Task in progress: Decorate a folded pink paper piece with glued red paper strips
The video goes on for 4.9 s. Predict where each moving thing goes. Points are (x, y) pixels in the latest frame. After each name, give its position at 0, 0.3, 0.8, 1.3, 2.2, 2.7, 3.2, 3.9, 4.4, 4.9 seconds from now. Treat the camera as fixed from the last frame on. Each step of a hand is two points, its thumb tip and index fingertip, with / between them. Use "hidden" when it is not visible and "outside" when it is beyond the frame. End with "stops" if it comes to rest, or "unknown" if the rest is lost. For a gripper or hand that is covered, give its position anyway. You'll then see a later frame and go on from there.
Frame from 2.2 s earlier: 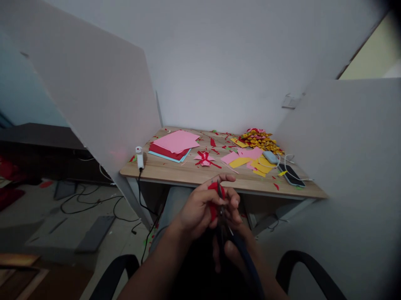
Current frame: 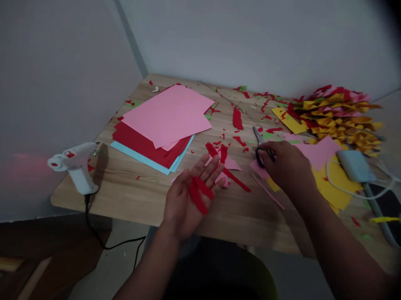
red paper strip: (204, 188) (207, 194) (197, 192) (198, 195) (229, 164) (226, 163) (227, 160) (226, 151) (223, 164) (227, 157)
red paper strip: (197, 198) (202, 202) (199, 208) (203, 209) hidden hidden (168, 192) stops
left hand: (191, 167)/(208, 154) (202, 175)/(214, 157) (203, 198)/(201, 156) (206, 203)/(200, 157) (198, 192)/(201, 175) (217, 173)/(221, 168) (227, 163)/(232, 152) (233, 155)/(231, 159) (214, 166)/(219, 163) unknown
right hand: (259, 154)/(259, 152) (210, 200)/(215, 199) (208, 201)/(211, 206) (212, 200)/(212, 206) (237, 165)/(238, 167) (237, 161)/(237, 163) (242, 165)/(244, 166) (240, 152)/(243, 157) (230, 159)/(233, 161) (237, 154)/(241, 144)

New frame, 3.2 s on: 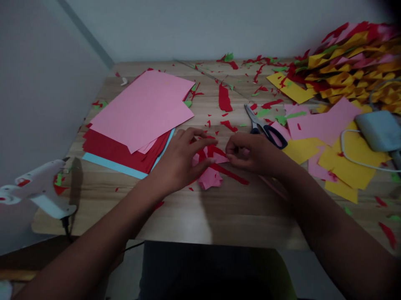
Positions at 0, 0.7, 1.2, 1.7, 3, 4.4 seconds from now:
white hot glue gun: (38, 185) (38, 185) (38, 185) (38, 185) (263, 177) (248, 171)
left hand: (212, 159)/(217, 144) (216, 149)/(216, 154) (200, 163)/(206, 160) unknown
right hand: (231, 158)/(233, 159) (223, 146)/(229, 151) (218, 151)/(222, 153) (223, 147)/(227, 132) (245, 188)/(243, 201) (231, 180)/(234, 179)

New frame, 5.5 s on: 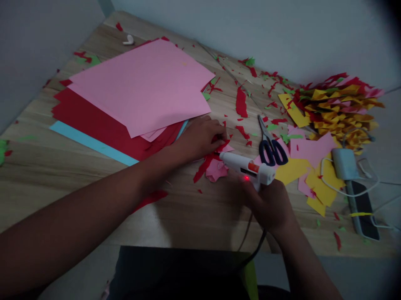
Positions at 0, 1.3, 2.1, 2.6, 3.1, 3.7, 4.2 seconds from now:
white hot glue gun: (248, 169) (324, 196) (260, 177) (283, 189) (255, 180) stops
folded pink paper piece with red strips: (216, 160) (215, 158) (216, 168) stops
left hand: (222, 142)/(223, 142) (218, 141)/(218, 138) (215, 157)/(216, 154) stops
right hand: (240, 176)/(238, 178) (282, 195)/(269, 188) (249, 190)/(250, 196) (265, 198)/(254, 199) (249, 189)/(249, 192) (249, 186)/(253, 195) (248, 187)/(250, 192)

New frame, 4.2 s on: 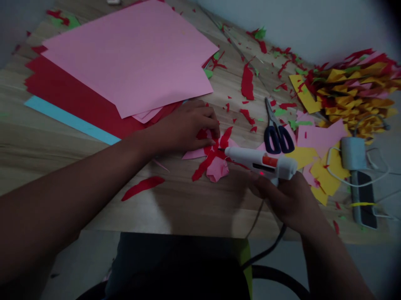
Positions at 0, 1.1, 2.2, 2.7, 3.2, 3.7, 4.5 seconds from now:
white hot glue gun: (261, 163) (266, 167) hidden outside outside outside outside
red paper strip: (226, 137) (226, 137) (226, 137) (226, 137) (226, 137) (229, 136) (235, 141)

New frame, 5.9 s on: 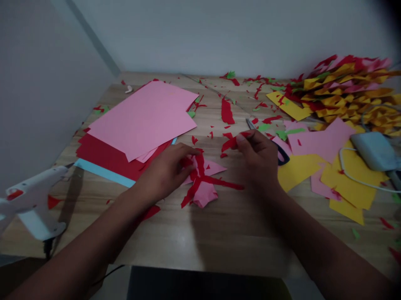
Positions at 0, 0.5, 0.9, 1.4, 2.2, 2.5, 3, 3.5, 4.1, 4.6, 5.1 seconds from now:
white hot glue gun: (31, 197) (31, 197) (31, 197) (31, 197) (31, 197) (31, 197) (51, 194) (244, 202) (230, 190) (235, 192) (235, 194)
folded pink paper piece with red strips: (202, 178) (202, 179) (203, 180) (202, 180) (195, 183) (195, 183) (195, 183) (195, 183) (208, 178) stops
red paper strip: (230, 144) (210, 164) (207, 169) (207, 168) stops
left hand: (191, 165)/(200, 154) (194, 167)/(201, 160) (194, 166)/(200, 162) (194, 169)/(200, 171) (192, 166)/(191, 167) (137, 213)/(134, 209) (48, 224)/(22, 220) (186, 220)/(167, 221) (189, 174)/(194, 166) stops
right hand: (237, 136)/(238, 145) (208, 166)/(213, 173) (209, 166)/(214, 172) (209, 166)/(213, 170) (224, 156)/(222, 144) (230, 152)/(228, 148) (159, 224)/(156, 217) (215, 227)/(207, 210) (215, 204)/(220, 205) (216, 205)/(218, 196) (216, 205)/(217, 201)

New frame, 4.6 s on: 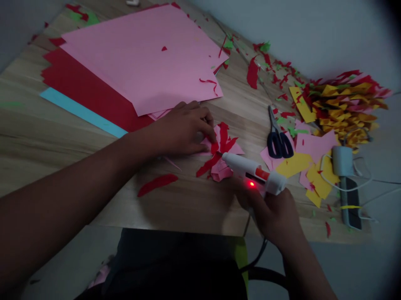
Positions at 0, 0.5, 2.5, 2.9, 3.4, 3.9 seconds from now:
white hot glue gun: (254, 173) (253, 175) outside stops
red paper strip: (158, 183) (158, 183) (158, 183) (169, 184) (218, 150) (211, 150)
left hand: (206, 146)/(213, 143) (206, 148)/(213, 143) outside (169, 195)/(172, 174) (219, 148)/(210, 151) (207, 142)/(202, 142)
right hand: (243, 183)/(235, 175) (243, 183)/(235, 179) (177, 209)/(169, 202) (176, 193)/(173, 191) (229, 156)/(228, 163) (221, 152)/(223, 161)

